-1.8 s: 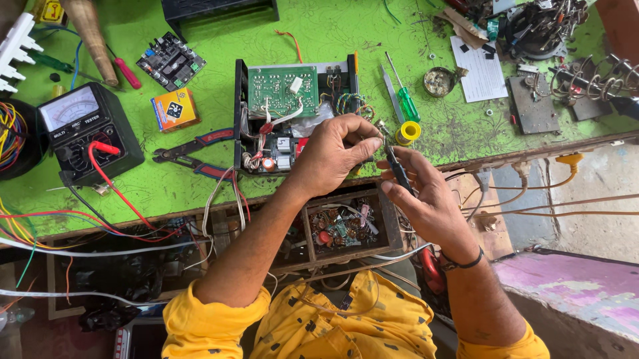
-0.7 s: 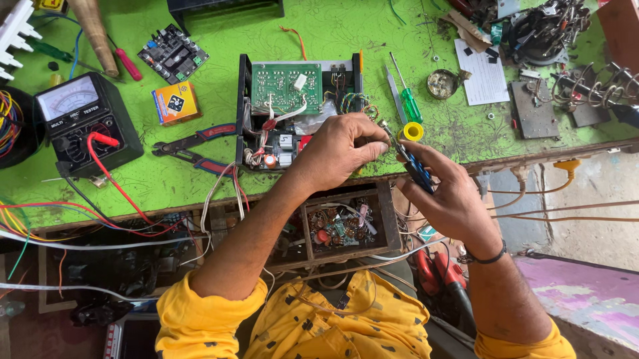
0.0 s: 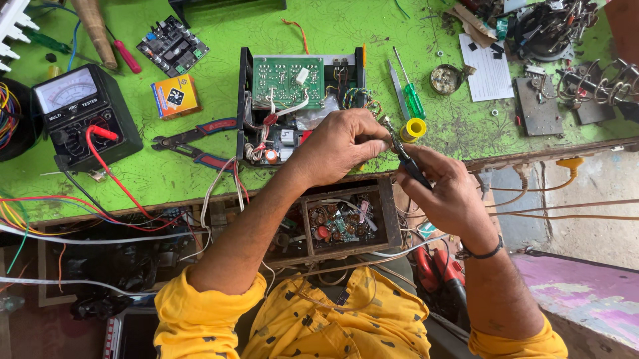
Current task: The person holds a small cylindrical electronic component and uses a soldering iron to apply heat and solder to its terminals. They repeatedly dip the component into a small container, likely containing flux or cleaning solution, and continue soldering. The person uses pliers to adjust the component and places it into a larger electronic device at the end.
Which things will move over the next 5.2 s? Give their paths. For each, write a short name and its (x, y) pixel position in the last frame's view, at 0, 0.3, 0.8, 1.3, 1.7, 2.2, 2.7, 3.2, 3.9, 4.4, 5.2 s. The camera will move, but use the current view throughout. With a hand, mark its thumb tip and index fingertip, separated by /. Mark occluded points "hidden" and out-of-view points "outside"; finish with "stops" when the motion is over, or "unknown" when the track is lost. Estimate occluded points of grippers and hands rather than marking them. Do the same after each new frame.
blue-handled cutting pliers: (410, 167) (457, 147) (467, 137) (479, 127) stops
small round flux tin: (446, 80) (446, 80) (446, 80) (493, 44) (413, 116) (399, 120) (392, 128) (393, 131) (389, 136) (389, 135) (445, 85)
left hand: (385, 148)/(388, 140) (383, 137)/(383, 135) (378, 123)/(377, 118) (378, 118)/(378, 115) (379, 125)/(380, 120) (378, 130)/(377, 127) (377, 132)/(374, 132) (378, 133)/(375, 131) (373, 124)/(369, 125) (375, 122)/(371, 123) (380, 123)/(377, 124)
right hand: (400, 177)/(404, 152) (431, 150)/(456, 122) (445, 104)/(474, 68) (466, 67)/(510, 31) (396, 137)/(429, 96) (390, 142)/(413, 96) (385, 151)/(399, 105) (387, 153)/(403, 107) (382, 164)/(400, 112) (380, 164)/(408, 108) (437, 83)/(446, 72)

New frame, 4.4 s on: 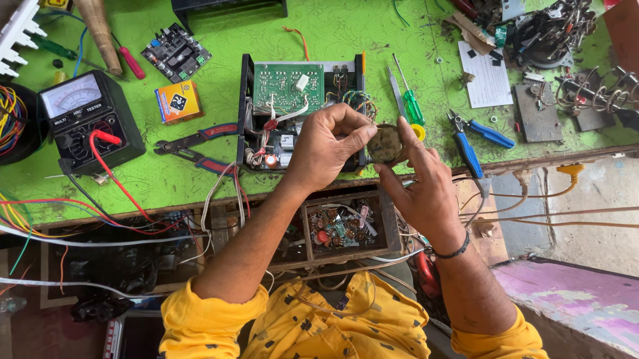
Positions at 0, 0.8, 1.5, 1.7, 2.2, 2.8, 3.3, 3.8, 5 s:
small round flux tin: (385, 144) (442, 96) stops
small wired potentiometer: hidden hidden (368, 113) (372, 117) (359, 132) (353, 143) (355, 136) stops
left hand: (372, 130)/(368, 131) (377, 131)/(373, 132) (361, 124)/(359, 125) (362, 125)/(361, 124) (348, 134)/(349, 135) (341, 142)/(339, 143) (342, 132)/(345, 131) (342, 135)/(337, 139) (346, 135)/(341, 136)
right hand: (377, 171)/(404, 116) (434, 92)/(443, 81) (380, 120)/(381, 76) (384, 116)/(387, 80) (369, 131)/(383, 99) (369, 139)/(375, 114) (367, 144)/(372, 135) (366, 139)/(366, 133) (553, 232)/(562, 224)

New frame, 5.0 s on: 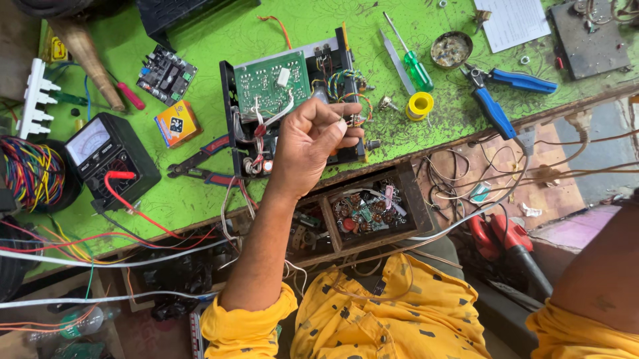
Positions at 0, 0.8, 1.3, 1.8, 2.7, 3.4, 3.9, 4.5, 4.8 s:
blue-handled soldering iron: hidden outside (576, 164) (567, 160) (541, 196) (478, 162) (479, 158) (485, 157) (492, 157)
right hand: (632, 192)/outside outside (600, 162)/(609, 157) (593, 161)/(599, 158) (577, 216)/(591, 187) (486, 169)/(516, 147) (500, 168)/(526, 140) (512, 166)/(528, 148) (524, 172)/(541, 147)

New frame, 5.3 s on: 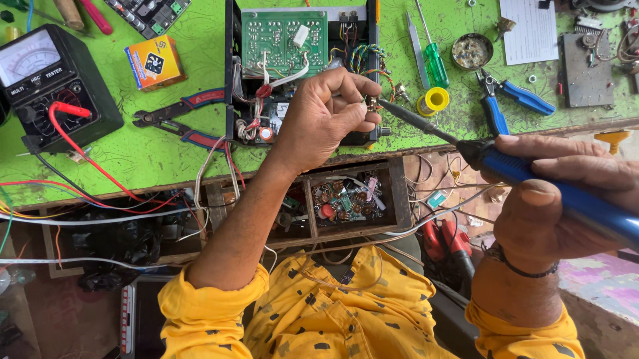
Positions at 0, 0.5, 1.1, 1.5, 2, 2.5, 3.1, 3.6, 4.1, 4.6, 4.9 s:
blue-handled soldering iron: (511, 168) (506, 168) (511, 171) (509, 171) (516, 126) (430, 76) (463, 112) (503, 188) (490, 180) (497, 181) (491, 179)
left hand: (364, 104)/(355, 108) (365, 103)/(356, 107) (365, 104)/(357, 108) (365, 104)/(358, 108) (370, 104)/(373, 101) (362, 108)/(362, 112) (360, 108)/(352, 115) (358, 103)/(353, 110) (354, 102)/(349, 111) stops
right hand: (540, 184)/(552, 166) (517, 185)/(560, 171) (522, 186)/(557, 166) (534, 178)/(550, 164) (509, 184)/(522, 156) (371, 131)/(380, 101) (422, 145)/(434, 126) (519, 201)/(534, 184) (495, 191)/(514, 177) (501, 193)/(513, 174) (494, 189)/(506, 175)

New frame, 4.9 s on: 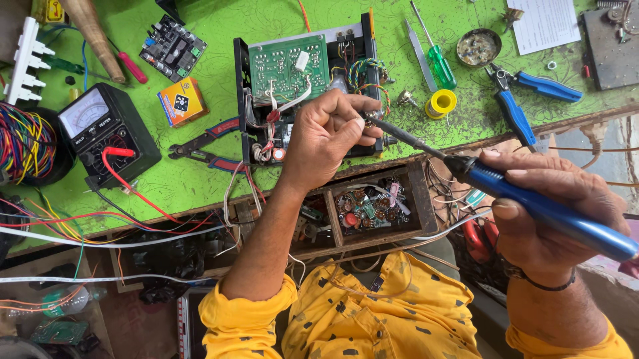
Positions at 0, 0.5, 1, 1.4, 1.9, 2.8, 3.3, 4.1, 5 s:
blue-handled soldering iron: (497, 183) (539, 189) (586, 183) (578, 181) (574, 179) (576, 178) (510, 205) (493, 192) (497, 191)
right hand: (499, 194)/(514, 178) (562, 206)/(576, 186) (618, 195)/(618, 183) (606, 190)/(605, 179) (604, 184)/(609, 175) (606, 185)/(613, 176) (528, 226)/(545, 204) (506, 207)/(527, 187) (508, 203)/(528, 184)

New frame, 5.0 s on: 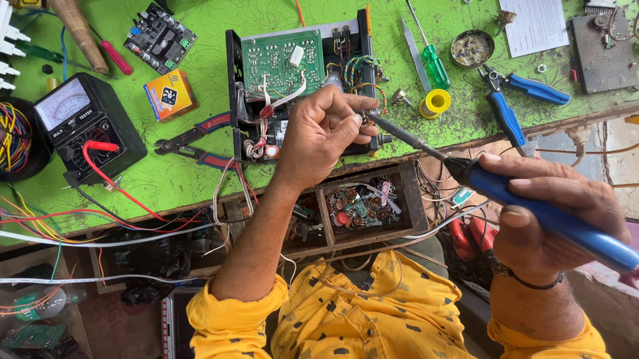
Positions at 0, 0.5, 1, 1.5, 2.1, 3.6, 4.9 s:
blue-handled soldering iron: (499, 187) (508, 191) outside outside outside outside hidden
small wired potentiometer: (366, 118) (368, 118) (368, 115) (368, 117) (365, 99) hidden hidden
left hand: (357, 115)/(348, 123) (357, 115)/(348, 123) (357, 116)/(353, 118) (357, 115)/(351, 121) (358, 81)/(358, 81) (331, 111)/(324, 112) (358, 120)/(355, 113)
right hand: (504, 200)/(522, 182) (524, 200)/(540, 189) outside outside (403, 115)/(387, 88) (362, 106)/(355, 87) (407, 123)/(402, 109)

